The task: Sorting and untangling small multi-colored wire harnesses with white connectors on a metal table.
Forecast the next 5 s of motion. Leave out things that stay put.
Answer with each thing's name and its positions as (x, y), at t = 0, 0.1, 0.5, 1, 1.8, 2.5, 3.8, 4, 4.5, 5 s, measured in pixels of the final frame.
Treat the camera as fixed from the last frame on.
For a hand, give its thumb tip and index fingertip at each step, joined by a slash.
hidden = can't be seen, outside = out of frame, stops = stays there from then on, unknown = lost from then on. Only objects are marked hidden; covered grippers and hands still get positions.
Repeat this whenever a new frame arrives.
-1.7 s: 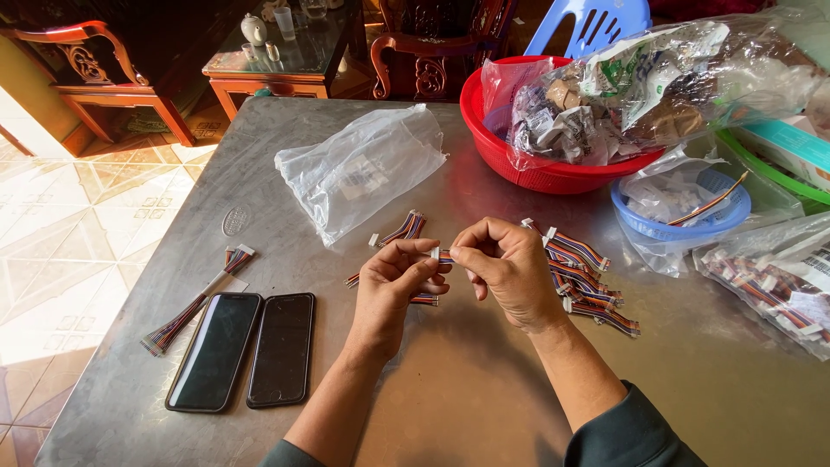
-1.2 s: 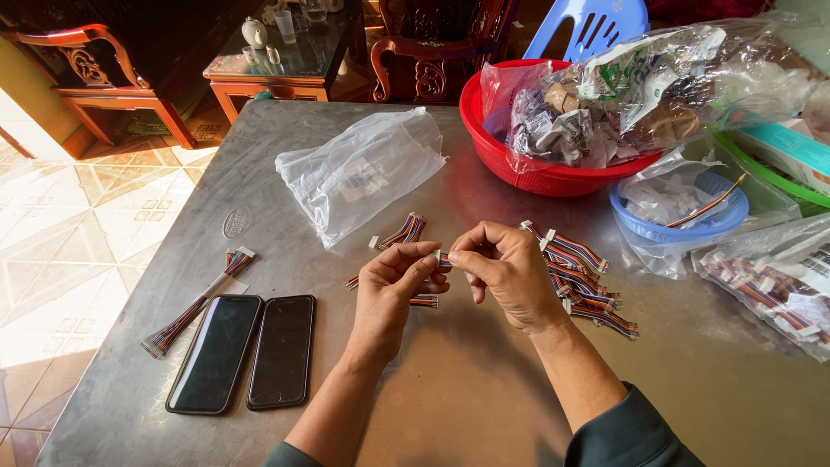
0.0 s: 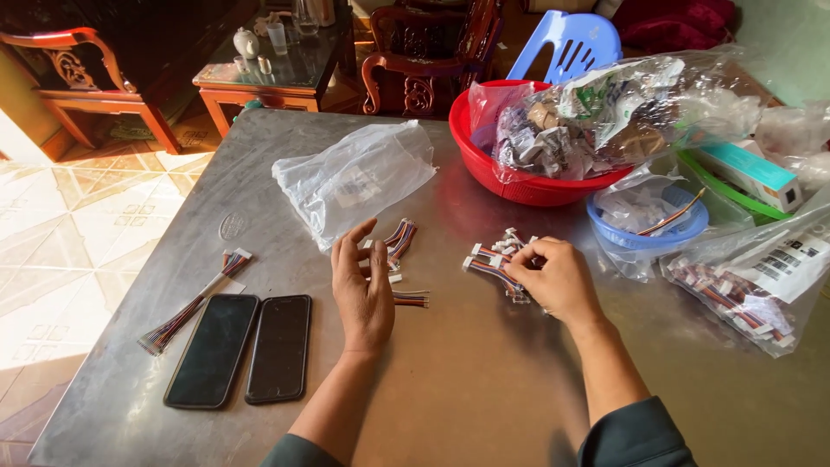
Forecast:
multi-colored wire harness with bare ends: (406, 298) (406, 298) (406, 297) (456, 246) (440, 250) (451, 251) (443, 261) (448, 254) (446, 254) (453, 256)
left hand: (376, 243)/(374, 225) (369, 244)/(371, 225) (372, 244)/(377, 225) (422, 262)/(424, 243) (432, 263)/(429, 262) (445, 269)/(448, 270) (434, 257)/(437, 272) (448, 273)/(440, 273) (447, 273)/(446, 280) (449, 277)/(450, 283)
right hand: (507, 267)/(513, 266) (513, 262)/(526, 260) (423, 306)/(427, 301) (464, 245)/(459, 239) (476, 222)/(458, 237) (434, 264)/(437, 261) (431, 260)/(441, 271) (437, 253)/(445, 265) (437, 250)/(441, 259) (451, 239)/(456, 247)

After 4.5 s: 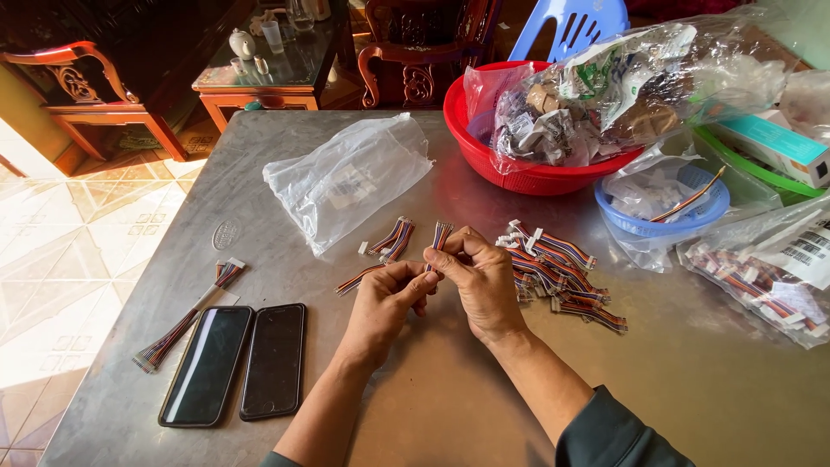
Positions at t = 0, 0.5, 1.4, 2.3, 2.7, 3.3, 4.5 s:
left hand: (438, 273)/(439, 280) (441, 278)/(443, 284) (422, 263)/(421, 263) (424, 263)/(425, 264) (419, 261)/(424, 262) (419, 261)/(426, 262) (427, 267)/(431, 270)
right hand: (426, 250)/(431, 259) (439, 239)/(445, 246) (418, 256)/(421, 252) (424, 258)/(427, 255) (428, 256)/(432, 254) (425, 258)/(430, 253) (434, 244)/(435, 241)

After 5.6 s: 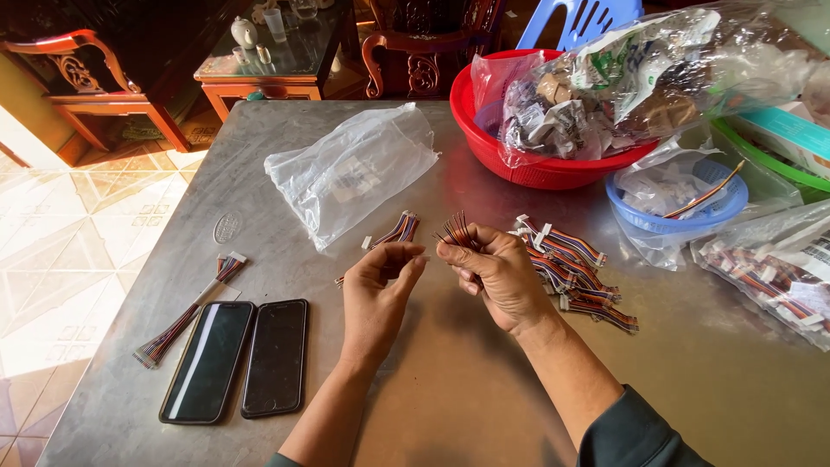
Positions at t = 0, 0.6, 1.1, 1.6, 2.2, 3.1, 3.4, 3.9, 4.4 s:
multi-colored wire harness with bare ends: (460, 239) (444, 251) (457, 247) (459, 242) (456, 251) (450, 252) stops
left hand: (425, 258)/(423, 250) (415, 252)/(418, 247) (412, 252)/(416, 238) (411, 252)/(414, 229) (414, 254)/(416, 227) (416, 260)/(420, 235) (413, 260)/(417, 241) (417, 253)/(419, 247) (417, 255)/(422, 252)
right hand: (439, 245)/(442, 245) (428, 263)/(433, 262) (437, 261)/(443, 257) (436, 249)/(440, 247) (434, 262)/(436, 257) (430, 261)/(433, 261) (432, 258)/(432, 257) (430, 258)/(430, 255) (434, 258)/(436, 253)

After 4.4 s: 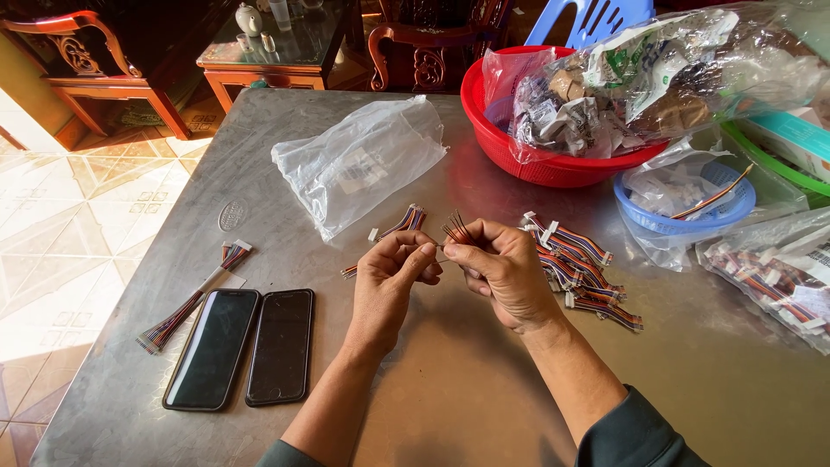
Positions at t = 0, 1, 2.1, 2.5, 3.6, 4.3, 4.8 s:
left hand: (428, 246)/(433, 244) (436, 255)/(435, 226) (432, 254)/(432, 226) (434, 258)/(434, 230) (439, 253)/(439, 239) (435, 249)/(437, 245) (438, 259)/(437, 231)
right hand: (446, 249)/(447, 244) (453, 254)/(463, 254) (443, 251)/(450, 254) (445, 252)/(449, 252) (451, 253)/(456, 250) (448, 254)/(458, 255) (453, 255)/(463, 257)

